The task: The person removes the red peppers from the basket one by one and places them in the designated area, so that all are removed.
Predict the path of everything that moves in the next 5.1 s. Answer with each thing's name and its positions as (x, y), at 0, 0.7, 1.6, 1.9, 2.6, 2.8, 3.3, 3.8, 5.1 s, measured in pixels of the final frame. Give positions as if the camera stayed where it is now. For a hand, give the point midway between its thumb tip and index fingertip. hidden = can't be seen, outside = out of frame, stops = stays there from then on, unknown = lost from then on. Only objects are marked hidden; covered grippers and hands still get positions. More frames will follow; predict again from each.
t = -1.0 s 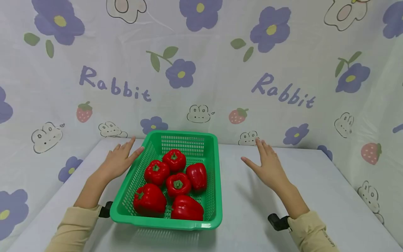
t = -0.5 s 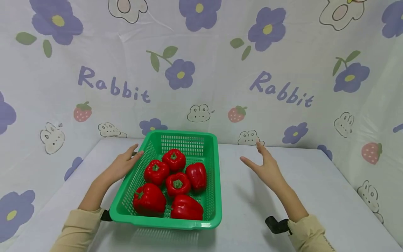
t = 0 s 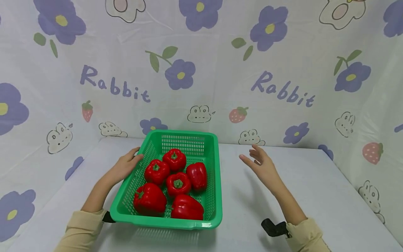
right hand: (246, 148) (239, 151) (223, 154) (215, 155) (201, 159) (196, 160) (186, 165) (176, 172) (161, 183)

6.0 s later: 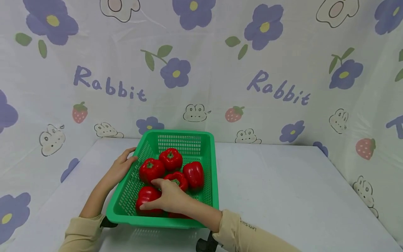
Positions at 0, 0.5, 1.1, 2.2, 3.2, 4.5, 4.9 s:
red bell pepper: (150, 201) (150, 201) (149, 203) (145, 200) (166, 171) (218, 150) (231, 151)
right hand: (155, 186) (156, 191) (156, 193) (156, 187) (180, 162) (228, 147) (239, 149)

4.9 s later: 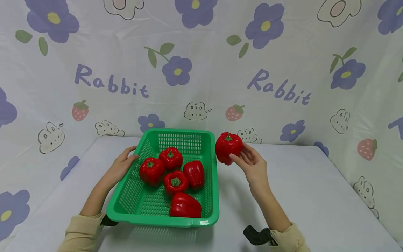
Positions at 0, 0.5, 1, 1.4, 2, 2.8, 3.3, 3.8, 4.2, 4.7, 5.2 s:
red bell pepper: (229, 148) (239, 154) (242, 158) stops
right hand: (237, 146) (245, 151) (248, 154) (249, 156) (251, 158) (252, 159) (252, 158) (254, 155) (254, 149) (245, 143) (232, 146)

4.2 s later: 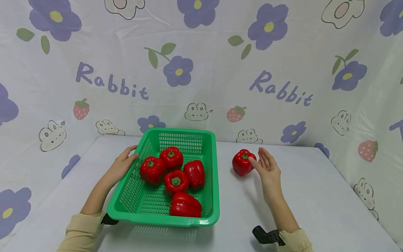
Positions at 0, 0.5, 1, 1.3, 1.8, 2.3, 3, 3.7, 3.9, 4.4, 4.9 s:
right hand: (255, 150) (246, 145) (232, 147) (227, 149) (216, 154) (205, 162) (194, 171) (190, 181) (189, 183) (189, 187) (185, 190)

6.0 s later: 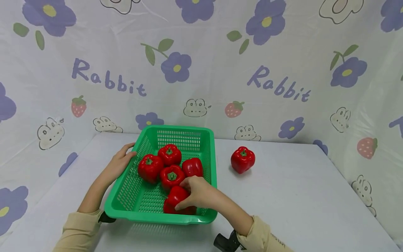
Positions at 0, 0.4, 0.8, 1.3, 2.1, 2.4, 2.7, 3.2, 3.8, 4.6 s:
red bell pepper: (180, 202) (177, 200) (174, 198) (174, 186) (206, 162) (224, 155) (242, 151) (264, 149) (272, 154) (269, 162)
right hand: (183, 190) (182, 187) (182, 184) (187, 174) (217, 154) (234, 151) (249, 147) (268, 145) (276, 150) (272, 157)

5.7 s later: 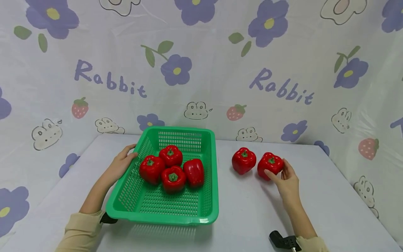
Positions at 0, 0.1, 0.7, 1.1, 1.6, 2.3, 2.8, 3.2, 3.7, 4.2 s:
right hand: (273, 160) (273, 159) (273, 151) (261, 145) (238, 143) (216, 145) (203, 149) (194, 152) (184, 159) (181, 165)

